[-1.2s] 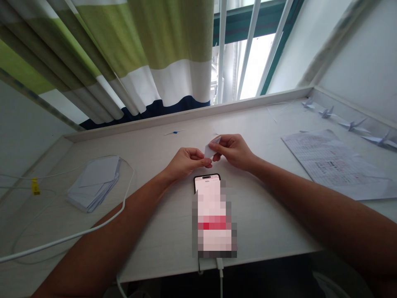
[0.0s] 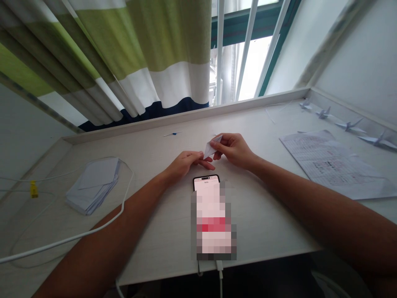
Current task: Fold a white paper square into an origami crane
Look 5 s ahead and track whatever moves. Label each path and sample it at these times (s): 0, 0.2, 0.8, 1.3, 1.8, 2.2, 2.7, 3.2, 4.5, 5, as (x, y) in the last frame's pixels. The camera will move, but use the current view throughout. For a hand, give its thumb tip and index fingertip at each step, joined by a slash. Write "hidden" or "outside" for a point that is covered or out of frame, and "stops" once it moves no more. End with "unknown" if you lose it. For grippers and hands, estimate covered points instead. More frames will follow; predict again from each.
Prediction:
partly folded white origami paper: (211, 148) (211, 148) (211, 149) (211, 149) (210, 148) (211, 149) (211, 148) (209, 148) (202, 146) (198, 144)
left hand: (207, 152)/(212, 164) (207, 154)/(211, 163) (208, 156)/(209, 162) (213, 158)/(213, 164) (213, 159)/(212, 165) (208, 151)/(213, 164) (209, 155)/(209, 164) (209, 152)/(209, 158) (204, 147)/(200, 144) (199, 146)/(201, 143)
right hand: (209, 143)/(210, 146) (209, 143)/(210, 146) (209, 144)/(209, 146) (209, 145)/(209, 149) (208, 144)/(210, 151) (209, 143)/(210, 148) (209, 142)/(210, 148) (204, 148)/(205, 153) (206, 148)/(202, 145) (205, 155)/(195, 149)

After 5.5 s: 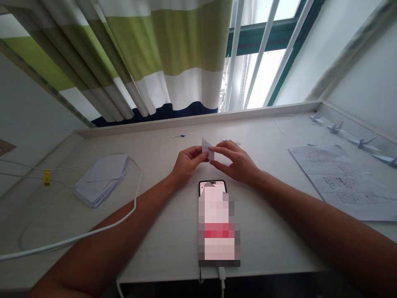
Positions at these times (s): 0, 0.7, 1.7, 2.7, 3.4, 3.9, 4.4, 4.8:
left hand: (210, 153)/(211, 149) (214, 157)/(213, 151) (212, 152)/(203, 145) (215, 160)/(206, 146) (215, 155)/(207, 147) (214, 153)/(205, 147) (215, 154)/(210, 152) (213, 153)/(210, 152)
right hand: (212, 161)/(205, 150) (210, 159)/(211, 157) (213, 158)/(213, 157) (210, 154)/(220, 148) (213, 153)/(210, 148) (211, 157)/(209, 156) (210, 155)/(219, 150) (211, 155)/(212, 156)

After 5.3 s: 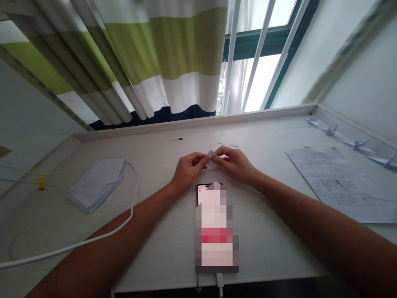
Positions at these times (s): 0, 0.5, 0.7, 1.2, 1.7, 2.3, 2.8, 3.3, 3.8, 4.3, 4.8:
left hand: (212, 157)/(211, 158) (210, 157)/(209, 159) (209, 157)/(209, 158) (213, 160)/(210, 162) (212, 156)/(208, 158) (213, 160)/(212, 157) (212, 157)/(211, 157) (207, 152)/(206, 157) (208, 155)/(209, 152) stops
right hand: (210, 157)/(212, 159) (212, 156)/(211, 162) (215, 153)/(212, 162) (209, 159)/(213, 164) (209, 158)/(213, 157) (210, 160)/(213, 157) (213, 159)/(210, 158) (213, 167)/(206, 166) (214, 164)/(208, 166) (211, 164)/(208, 165) (210, 163)/(209, 164)

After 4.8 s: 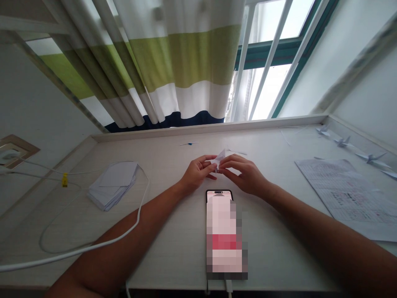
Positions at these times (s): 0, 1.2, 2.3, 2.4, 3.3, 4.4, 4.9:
left hand: (219, 164)/(218, 157) (220, 167)/(218, 158) (224, 167)/(218, 169) (224, 168)/(218, 169) (219, 166)/(216, 160) (221, 169)/(219, 166) (216, 161)/(220, 165)
right hand: (220, 170)/(218, 171) (223, 168)/(222, 170) (221, 164)/(221, 164) (218, 165)/(219, 164) (219, 166)/(215, 164) (218, 162)/(221, 158) (218, 161)/(219, 163)

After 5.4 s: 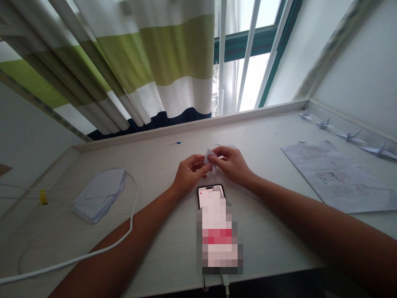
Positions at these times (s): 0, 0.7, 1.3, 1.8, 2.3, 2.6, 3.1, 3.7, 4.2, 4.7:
partly folded white origami paper: (210, 161) (209, 164) (210, 166) (211, 168) (210, 169) (210, 170) (210, 172) (205, 158) (211, 158) (210, 152)
left hand: (212, 166)/(209, 159) (207, 160)/(207, 161) (208, 160)/(206, 160) (210, 161)/(208, 156) (206, 157)/(206, 157) (207, 158)/(205, 157) (208, 161)/(206, 159) (200, 154)/(197, 155) (207, 161)/(207, 158) (206, 159)/(203, 158)
right hand: (206, 155)/(208, 158) (204, 158)/(207, 159) (205, 157)/(207, 160) (205, 155)/(209, 160) (205, 156)/(208, 160) (204, 158)/(208, 160) (207, 160)/(205, 161) (206, 160)/(206, 157) (212, 155)/(210, 154) (211, 159)/(211, 145)

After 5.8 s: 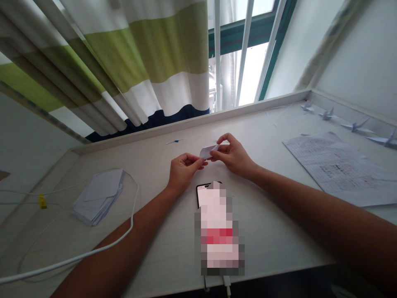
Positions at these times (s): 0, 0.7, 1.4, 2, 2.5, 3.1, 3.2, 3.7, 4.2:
left hand: (208, 158)/(200, 160) (205, 154)/(207, 160) (207, 156)/(207, 165) (208, 156)/(207, 165) (210, 159)/(209, 164) (210, 159)/(206, 156) (208, 157)/(204, 154) (203, 156)/(203, 159) (203, 153)/(203, 155)
right hand: (210, 153)/(219, 144) (210, 153)/(214, 144) (210, 153)/(212, 144) (209, 155)/(210, 143) (209, 159)/(208, 145) (210, 155)/(208, 154) (210, 154)/(208, 154) (208, 154)/(216, 152) (209, 152)/(216, 147)

